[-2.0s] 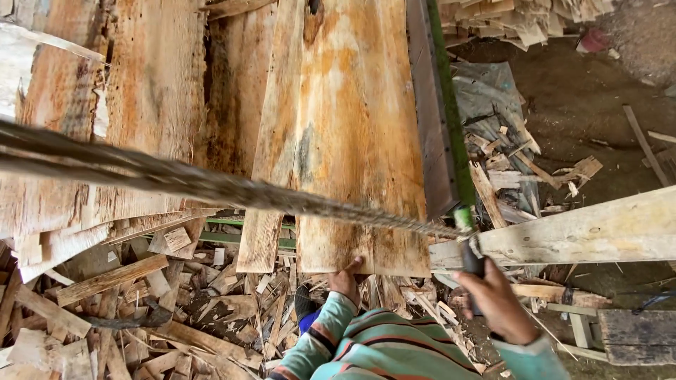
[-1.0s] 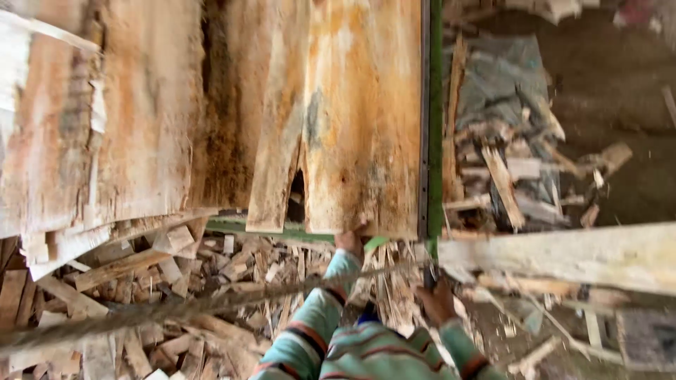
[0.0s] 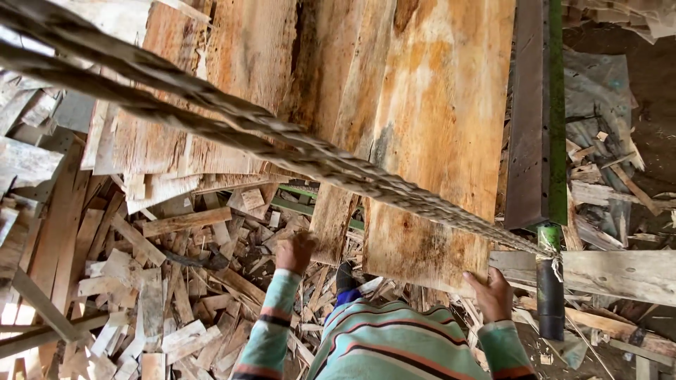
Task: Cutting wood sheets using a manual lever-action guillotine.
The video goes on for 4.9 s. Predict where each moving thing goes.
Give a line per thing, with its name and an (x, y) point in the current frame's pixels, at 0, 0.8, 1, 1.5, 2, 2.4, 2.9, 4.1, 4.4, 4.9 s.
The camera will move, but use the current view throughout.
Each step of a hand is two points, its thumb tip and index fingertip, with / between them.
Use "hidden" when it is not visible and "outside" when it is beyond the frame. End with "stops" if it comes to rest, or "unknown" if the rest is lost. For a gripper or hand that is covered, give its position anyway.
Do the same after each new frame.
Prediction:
wide yellowish wood sheet with a split end: (423, 132) (419, 135) (411, 142) (364, 130) (249, 163) (78, 183) outside stops
narrow orange wood sheet with ragged edges: (164, 74) (164, 74) (164, 74) (164, 74) (164, 74) (164, 74) (164, 74) (164, 74) (164, 74) (130, 45)
left hand: (313, 238)/(309, 235) (331, 202)/(329, 194) (331, 200)/(320, 187) (280, 212)/(276, 213) (195, 293)/(190, 278) (12, 315)/(10, 302) outside (204, 171)/(176, 153) (202, 151)/(172, 139) (185, 141)/(183, 148)
right hand: (466, 273)/(487, 268) (455, 289)/(452, 291) (451, 292)/(464, 291) (424, 292)/(430, 276) (398, 272)/(392, 255) (232, 210)/(225, 202) (149, 268)/(153, 268) (281, 208)/(288, 192) (244, 179)/(255, 160) (221, 168)/(245, 146)

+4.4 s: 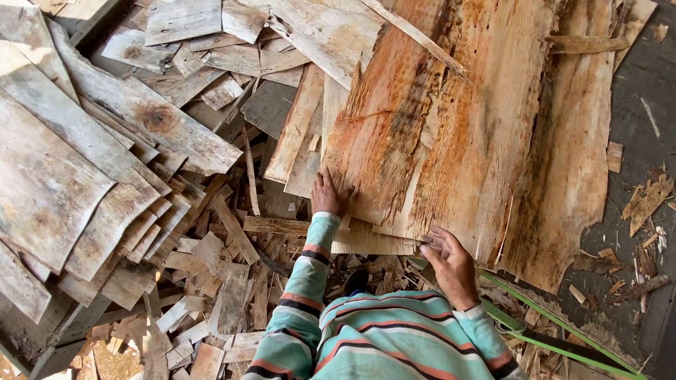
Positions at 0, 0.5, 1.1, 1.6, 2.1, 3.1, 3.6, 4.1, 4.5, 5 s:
narrow orange wood sheet with ragged edges: (389, 106) (389, 104) (400, 89) (533, 62) (450, 81) (506, 191) (533, 245) (573, 260) outside (658, 233)
left hand: (352, 187)/(323, 166) (335, 172)/(328, 177) (371, 153)/(372, 149) (423, 191)/(414, 158) (433, 194)/(427, 163) (427, 188)/(419, 157) (494, 297)/(473, 272) (510, 274)/(521, 292) (608, 290)/(603, 285) (521, 323)/(533, 325)
right hand: (423, 248)/(432, 227) (381, 218)/(403, 197) (392, 202)/(408, 176) (555, 132)/(552, 128) (421, 207)/(424, 203) unknown

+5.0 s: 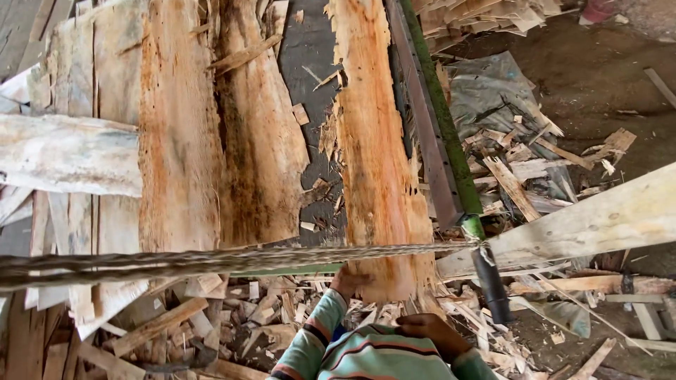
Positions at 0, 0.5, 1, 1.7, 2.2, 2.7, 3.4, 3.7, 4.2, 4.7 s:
green guillotine blade lever with black handle: (438, 132) (433, 140) (440, 142) (440, 149) (437, 151) (427, 156) (436, 144) (437, 142) (437, 133) (442, 138)
narrow orange wood sheet with ragged edges: (375, 148) (375, 163) (373, 163) (378, 169) (382, 159) (385, 141) (362, 138) (360, 139) (364, 123) (368, 146)
left hand: (348, 263)/(359, 259) (378, 306)/(372, 294) (369, 293)/(365, 277) (374, 277)/(377, 267) (382, 257)/(379, 246) (378, 221)/(376, 215) (375, 257)/(346, 233) (395, 248)/(380, 223) (362, 233)/(357, 221) (346, 253)/(343, 241)
right hand: (408, 320)/(399, 319) (479, 279)/(475, 274) (484, 285)/(481, 266) (480, 281)/(480, 265) (468, 275)/(478, 264) (441, 287)/(452, 278) (465, 286)/(475, 274) (464, 277)/(479, 270) (467, 287)/(464, 277) (469, 288)/(474, 280)

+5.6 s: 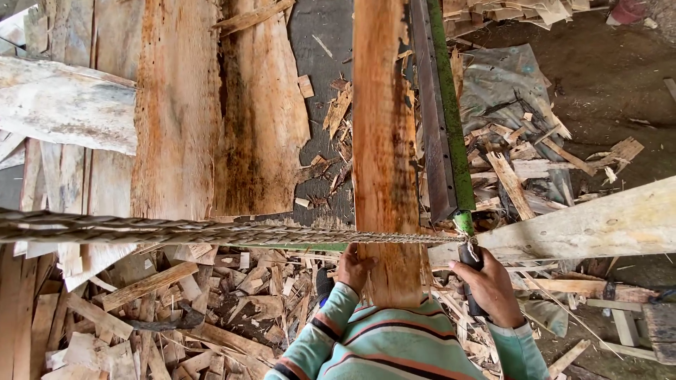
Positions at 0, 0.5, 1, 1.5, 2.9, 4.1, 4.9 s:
narrow orange wood sheet with ragged edges: (383, 142) (387, 153) (391, 153) (399, 142) (379, 144) (373, 150) (385, 144)
left hand: (376, 258)/(369, 244) (378, 281)/(371, 256) (386, 253)/(376, 231) (387, 233)/(386, 221) (360, 224)/(359, 214) (359, 221)/(363, 232) (377, 175)/(379, 175)
right hand: (453, 266)/(464, 261) (477, 267)/(478, 249) (474, 263)/(475, 246) (459, 266)/(465, 259) (476, 249)/(457, 249) (454, 321)/(467, 314) (409, 291)/(407, 274)

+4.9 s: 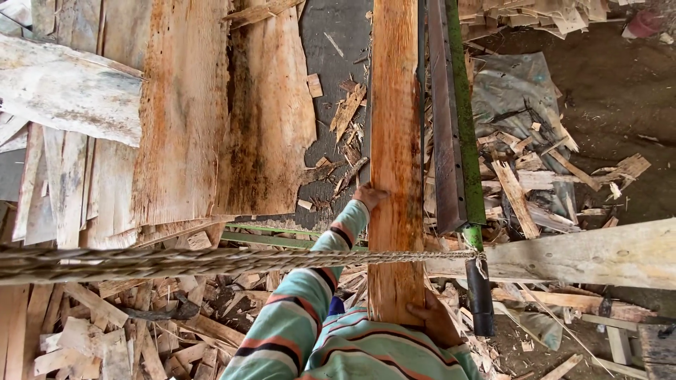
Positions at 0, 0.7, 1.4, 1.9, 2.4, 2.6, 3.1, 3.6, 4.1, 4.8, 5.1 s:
narrow orange wood sheet with ragged edges: (396, 153) (291, 182) outside outside outside outside outside hidden hidden hidden hidden
brown wood sheet with dark stains: (269, 111) (269, 111) (269, 111) (269, 111) (269, 111) (269, 111) (269, 111) (269, 111) (294, 101) (322, 193) (328, 190)
tan wood sheet with a rusty orange edge: (185, 111) (185, 111) (185, 111) (185, 111) (185, 111) (185, 111) (185, 111) (184, 120) (163, 111) (145, 129) (145, 129)
left hand: (383, 181)/(386, 181) (319, 209)/(313, 198) outside outside/(188, 375) (146, 309)/(152, 296) (132, 285)/(141, 271) (178, 244)/(192, 240) (182, 229)/(191, 230) (150, 221)/(155, 224) (270, 192)/(284, 185) (295, 179)/(300, 170)
right hand: (408, 305)/(407, 287) (415, 278)/(413, 270) (180, 292)/(181, 279) (179, 352)/(181, 338) (285, 338)/(288, 324) (256, 323)/(261, 306) (252, 243)/(258, 217) (271, 231)/(261, 210) (279, 228)/(284, 223) (303, 356)/(305, 340) (310, 360)/(325, 324)

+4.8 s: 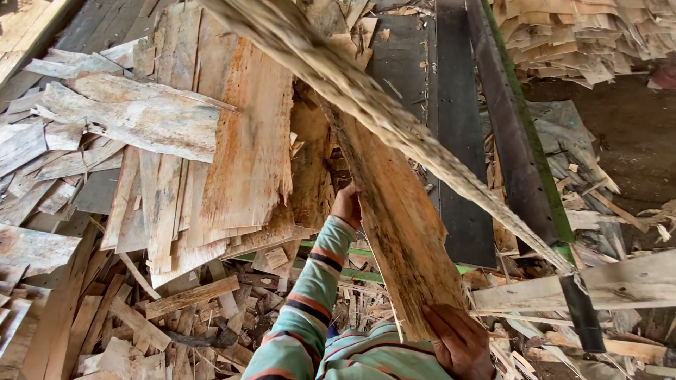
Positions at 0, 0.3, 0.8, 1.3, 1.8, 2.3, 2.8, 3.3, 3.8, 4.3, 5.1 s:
green guillotine blade lever with black handle: (520, 142) (520, 142) (520, 142) (520, 142) (520, 142) (533, 154) (542, 154) (537, 159) (531, 168) (528, 173) (520, 163)
brown wood sheet with dark stains: (391, 201) (409, 200) (463, 158) (439, 167) (478, 167) (480, 179) (473, 174) (471, 146) (471, 143) (472, 149) (447, 150)
left hand: (364, 188)/(372, 184) (384, 177)/(388, 170) (462, 177)/(441, 146) (417, 263)/(419, 265) (452, 300)/(442, 308) (464, 318)/(456, 335) (458, 310)/(459, 317) (457, 235)/(457, 230) (462, 206)/(454, 208) (462, 206)/(453, 207) (416, 252)/(404, 254)
right hand: (427, 328)/(427, 313) (426, 337)/(441, 301) (454, 304)/(466, 295) (440, 300)/(431, 298) (572, 336)/(565, 359) (583, 304)/(572, 295) (589, 301)/(578, 282) (576, 293)/(577, 278) (562, 292)/(568, 286) (552, 293)/(565, 283) (545, 301)/(561, 297)

